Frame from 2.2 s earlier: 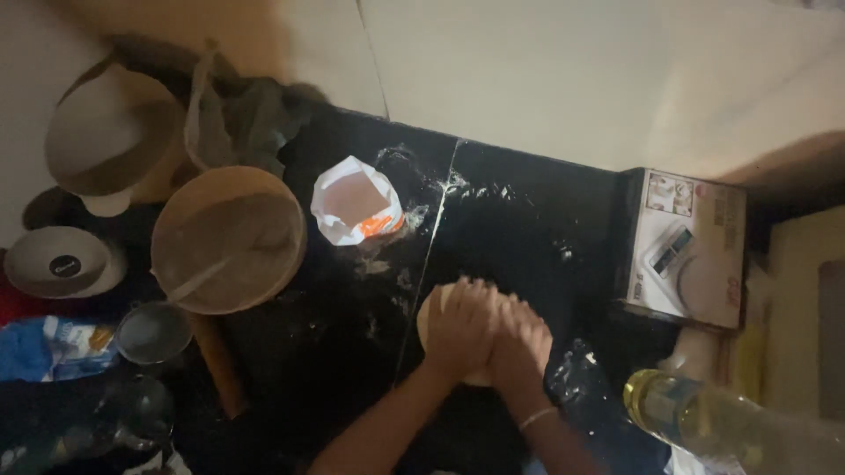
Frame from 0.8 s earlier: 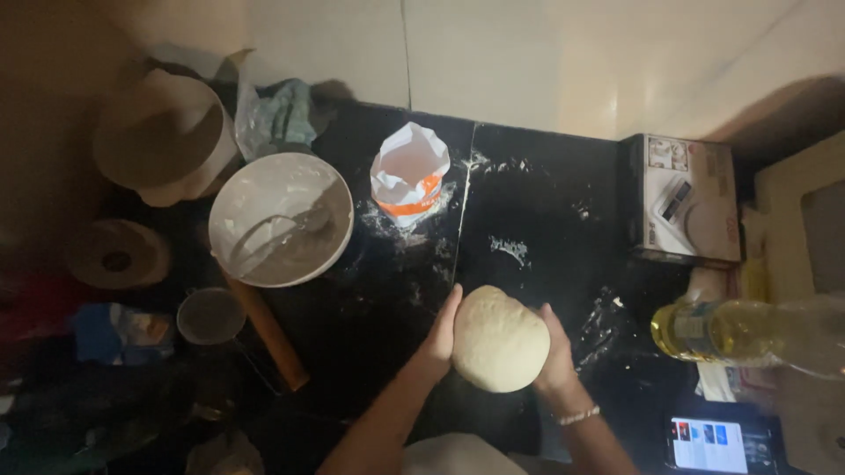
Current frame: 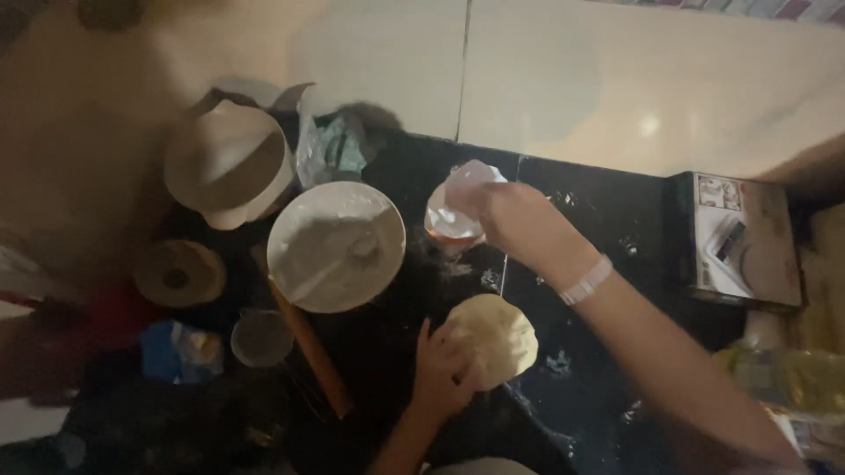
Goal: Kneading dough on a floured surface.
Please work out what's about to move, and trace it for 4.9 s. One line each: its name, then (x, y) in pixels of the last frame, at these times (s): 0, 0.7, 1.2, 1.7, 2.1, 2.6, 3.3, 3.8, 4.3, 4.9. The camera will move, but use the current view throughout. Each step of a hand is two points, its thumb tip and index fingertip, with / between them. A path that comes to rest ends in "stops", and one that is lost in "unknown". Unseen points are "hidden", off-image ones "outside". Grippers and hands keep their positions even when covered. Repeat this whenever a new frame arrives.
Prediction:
pale dough ball: (488, 340) (471, 312) (495, 332) (476, 372) (471, 392) (472, 375) (606, 329) (622, 324) (607, 303) (585, 311)
white and orange flour bag: (461, 208) (474, 217) (471, 205) (482, 214) stops
left hand: (477, 370)/(480, 357) (440, 335)/(436, 319) (541, 372)/(531, 306) (505, 406)/(492, 382) (483, 455)/(460, 413) (439, 406)/(417, 386) (598, 403)/(583, 368) (615, 369)/(583, 320) (593, 364)/(576, 318) (575, 387)/(596, 346)
right hand: (489, 216)/(475, 209) (450, 229)/(461, 236) (493, 198)/(495, 200) (570, 299)/(568, 302) (610, 301)/(608, 289) (540, 332)/(528, 316) (591, 340)/(602, 319) (608, 327)/(625, 298) (589, 275)/(596, 270) (591, 244)/(601, 274)

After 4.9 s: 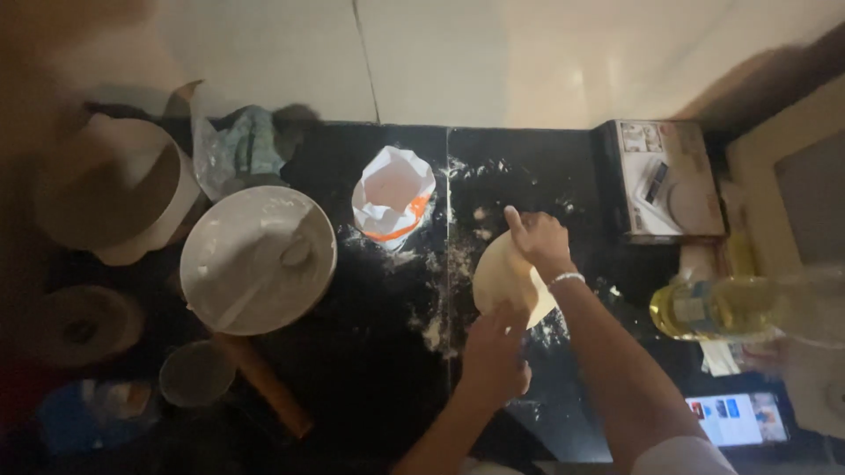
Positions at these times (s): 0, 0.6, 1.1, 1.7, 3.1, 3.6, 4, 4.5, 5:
pale dough ball: (514, 280) (519, 283) (527, 242) (535, 309) (552, 339) (521, 269) (547, 316) (557, 317) (570, 350)
left hand: (514, 357)/(527, 314) (532, 384)/(537, 335) (538, 361)/(543, 304) (531, 389)/(535, 339) (459, 357)/(468, 356) (461, 363)/(461, 355) (494, 376)/(486, 351) (598, 308)/(560, 276) (560, 354)/(550, 353)
right hand: (512, 210)/(528, 237) (500, 264)/(516, 264) (503, 171)/(517, 171) (497, 337)/(516, 331) (515, 362)/(524, 367) (457, 256)/(464, 256) (492, 339)/(498, 331) (603, 281)/(588, 288) (574, 361)/(584, 349)

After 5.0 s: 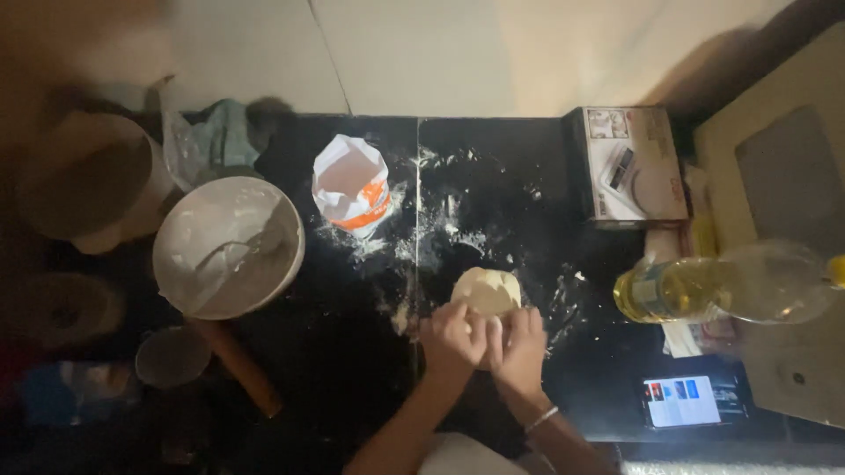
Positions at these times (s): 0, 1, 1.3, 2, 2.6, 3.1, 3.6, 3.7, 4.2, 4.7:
pale dough ball: (486, 306) (483, 238) (491, 283) (505, 317) (483, 224) (480, 286) (495, 310) (494, 292) (481, 218) (477, 265)
left hand: (479, 311)/(470, 311) (476, 182)/(468, 201) (495, 227)/(479, 257) (507, 318)/(492, 299) (472, 181)/(467, 185) (482, 225)/(473, 246) (516, 314)/(500, 284) (514, 289)/(498, 261) (492, 172)/(484, 178) (480, 198)/(473, 216)
right hand: (493, 319)/(505, 307) (503, 185)/(506, 209) (526, 233)/(517, 248) (515, 323)/(515, 303) (495, 183)/(495, 190) (502, 236)/(507, 254) (501, 324)/(505, 290) (499, 301)/(503, 271) (495, 181)/(502, 195) (504, 284)/(504, 291)

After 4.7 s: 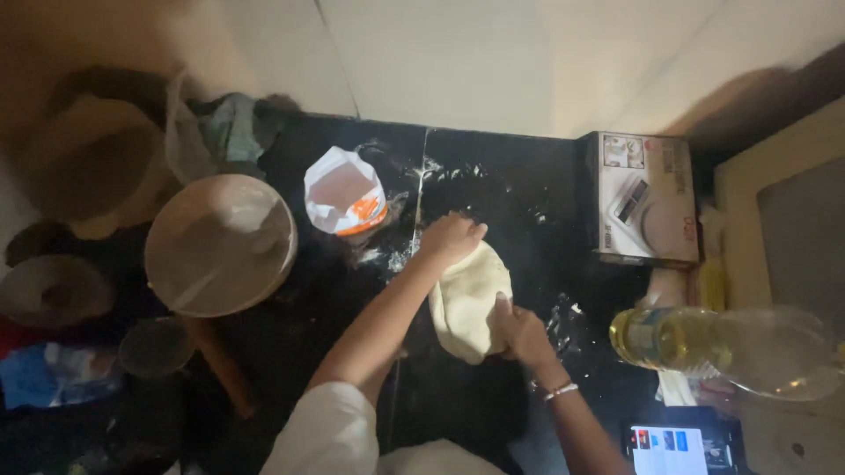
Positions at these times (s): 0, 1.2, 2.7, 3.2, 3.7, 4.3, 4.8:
pale dough ball: (470, 298) (485, 250) (493, 329) (480, 261) (464, 330) (463, 337) (473, 258)
left hand: (480, 233)/(473, 248) (491, 210)/(483, 214) (510, 308)/(491, 279) (508, 228)/(495, 228) (490, 258)/(469, 288) (462, 321)/(453, 294) (474, 215)/(471, 201)
right hand: (494, 321)/(495, 326) (498, 215)/(505, 225) (508, 323)/(515, 294) (519, 263)/(512, 280) (488, 354)/(480, 361) (466, 345)/(470, 317) (495, 237)/(500, 228)

